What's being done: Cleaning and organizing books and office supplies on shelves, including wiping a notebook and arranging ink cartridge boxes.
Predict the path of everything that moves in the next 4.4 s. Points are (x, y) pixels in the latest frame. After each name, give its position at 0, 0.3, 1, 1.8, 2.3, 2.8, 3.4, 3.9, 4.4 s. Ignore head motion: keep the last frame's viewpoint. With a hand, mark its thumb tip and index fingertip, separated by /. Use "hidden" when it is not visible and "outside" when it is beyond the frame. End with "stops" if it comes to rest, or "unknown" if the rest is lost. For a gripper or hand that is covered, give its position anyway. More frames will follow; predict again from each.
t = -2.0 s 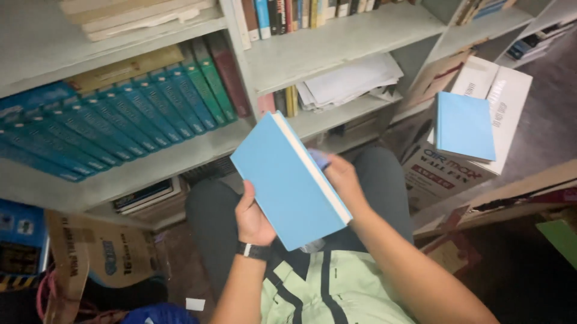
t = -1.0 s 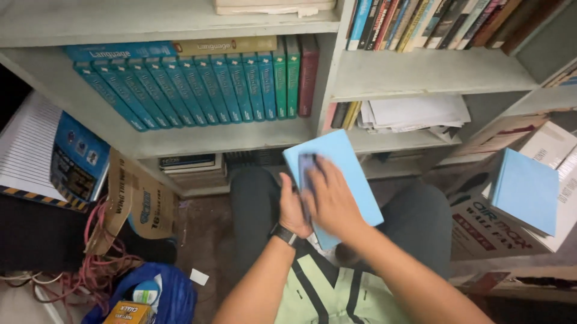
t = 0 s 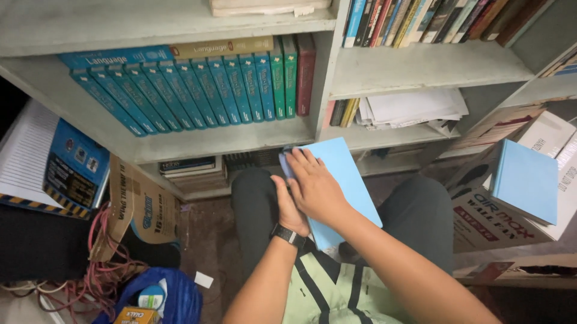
thick light blue hardcover book: (334, 191) (318, 176) (322, 197) (306, 176) (324, 189) (297, 157) (311, 157) (341, 183) (342, 182)
periwinkle blue wiping cloth: (288, 162) (303, 213) (326, 138) (355, 175) (348, 155) (354, 195) (343, 213) (362, 149) (337, 180)
left hand: (273, 167)/(306, 160) (276, 169)/(300, 160) (297, 161)/(320, 163) (270, 168)/(292, 155) (303, 171)/(312, 168) (280, 159)/(287, 152) (308, 170)/(295, 158) (340, 200)/(335, 183) (336, 203)/(337, 187)
right hand: (291, 183)/(288, 158) (314, 230)/(303, 205) (318, 169)/(320, 142) (352, 188)/(353, 163) (345, 152)/(346, 138) (357, 187)/(349, 178) (344, 197)/(342, 192) (375, 166)/(364, 152) (356, 188)/(349, 188)

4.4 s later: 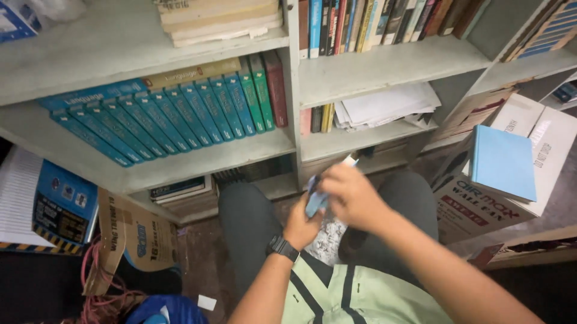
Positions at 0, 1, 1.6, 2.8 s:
thick light blue hardcover book: (325, 187) (311, 192) (302, 195) (324, 181)
periwinkle blue wiping cloth: (315, 186) (363, 170) hidden (303, 204)
left hand: (321, 209)/(320, 193) (285, 192)/(292, 181) (264, 185)/(286, 176) (283, 184)/(293, 181)
right hand: (334, 191)/(327, 192) (374, 168)/(364, 155) (351, 169)/(348, 175) (335, 171)/(343, 170)

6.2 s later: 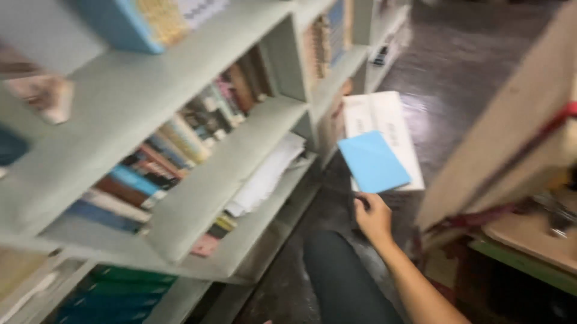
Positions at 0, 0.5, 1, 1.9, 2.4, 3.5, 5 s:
light blue hardcover notebook: (372, 162) (375, 157) (368, 159) outside (260, 313) (255, 319) (214, 313)
right hand: (357, 199)/(356, 195) (354, 190)/(364, 164) (370, 176)/(373, 167) outside/(245, 317) (284, 282)/(287, 272) (282, 287)/(286, 277) (256, 297)/(250, 286)

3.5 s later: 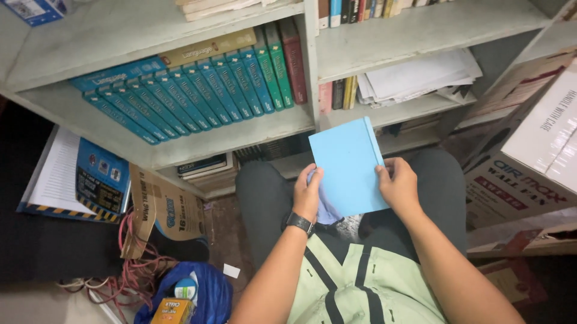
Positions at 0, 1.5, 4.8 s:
light blue hardcover notebook: (350, 167) (344, 128) outside
periwinkle blue wiping cloth: (325, 209) (321, 191) hidden
left hand: (321, 170)/(314, 164) (298, 159)/(305, 160) unknown
right hand: (380, 168)/(386, 165) (370, 149)/(373, 137) outside

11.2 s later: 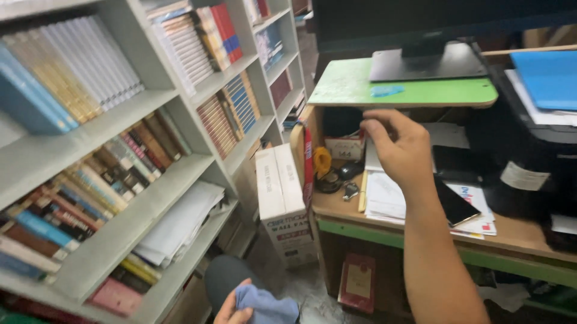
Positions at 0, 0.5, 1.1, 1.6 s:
periwinkle blue wiping cloth: (268, 307) (266, 316) outside outside
small blue correction tape dispenser: (387, 91) (387, 91) (388, 90) (263, 211)
left hand: (250, 310)/(250, 282) (248, 313)/(247, 285) (256, 298)/(259, 314) (209, 308)/(206, 281)
right hand: (369, 124)/(363, 117) (338, 185)/(337, 160) (401, 98)/(392, 79) (274, 228)/(262, 215)

